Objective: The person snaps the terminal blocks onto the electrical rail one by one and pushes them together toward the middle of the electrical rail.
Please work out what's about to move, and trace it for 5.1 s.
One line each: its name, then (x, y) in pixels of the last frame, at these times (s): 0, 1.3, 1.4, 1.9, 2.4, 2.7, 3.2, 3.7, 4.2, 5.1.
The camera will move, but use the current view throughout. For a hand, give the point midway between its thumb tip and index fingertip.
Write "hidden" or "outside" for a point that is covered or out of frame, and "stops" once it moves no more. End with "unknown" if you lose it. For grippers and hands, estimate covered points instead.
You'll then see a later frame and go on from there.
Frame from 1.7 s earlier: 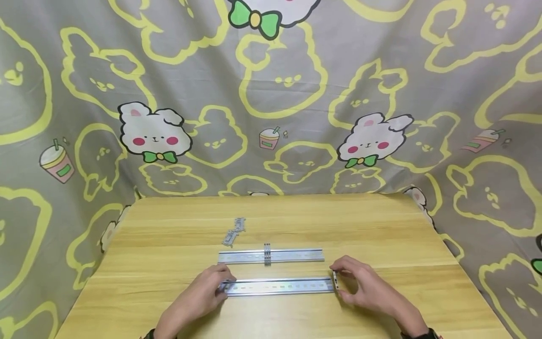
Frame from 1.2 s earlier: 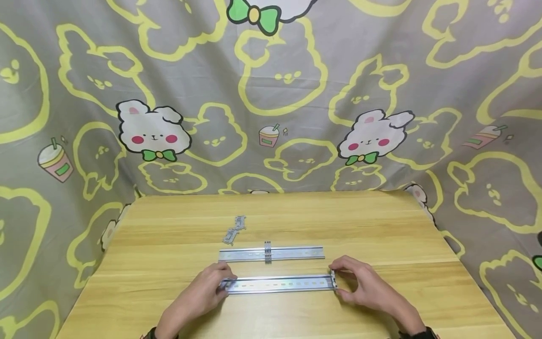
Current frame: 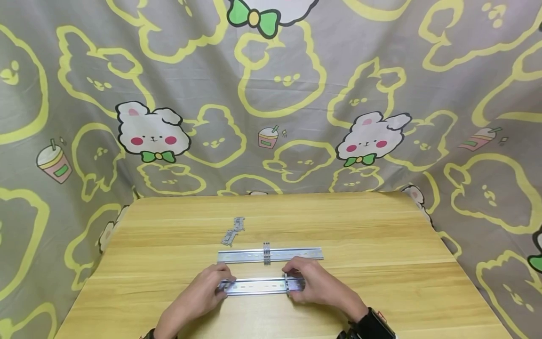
grey terminal block: (286, 283) (268, 284) stops
grey terminal block: (239, 223) (239, 223) (239, 223) (239, 223) (238, 224) (236, 223) (238, 219) (264, 212) (311, 248) (334, 279)
right hand: (287, 286) (266, 285) (266, 281) (244, 232) (237, 224) (236, 227) (238, 221) (264, 216) (311, 250) (335, 283)

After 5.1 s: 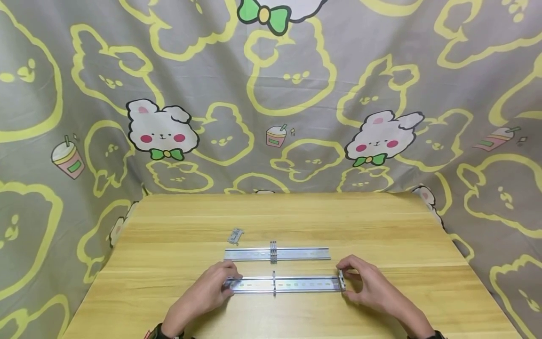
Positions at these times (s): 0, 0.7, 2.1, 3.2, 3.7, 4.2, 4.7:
grey terminal block: (341, 280) (340, 281) (289, 283) (281, 283) stops
right hand: (343, 284) (341, 287) (288, 286) (280, 283) (246, 237) (233, 238) (232, 239)

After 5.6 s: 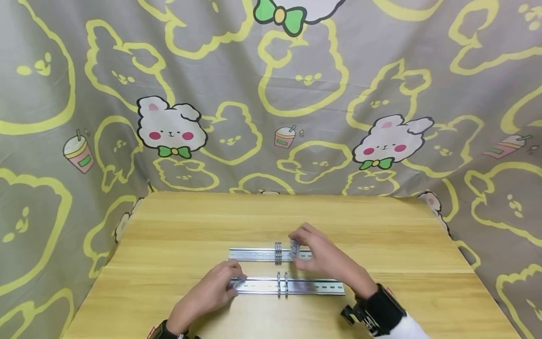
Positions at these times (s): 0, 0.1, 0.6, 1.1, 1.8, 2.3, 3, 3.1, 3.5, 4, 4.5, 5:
grey terminal block: (295, 249) (303, 255) (337, 277) (346, 285) (339, 284) (320, 285) (295, 285) (293, 285) (287, 284) stops
right hand: (291, 252) (300, 258) (339, 279) (348, 289) (339, 289) (320, 289) (295, 288) (292, 288) (287, 287) (284, 287) (284, 288) (284, 282)

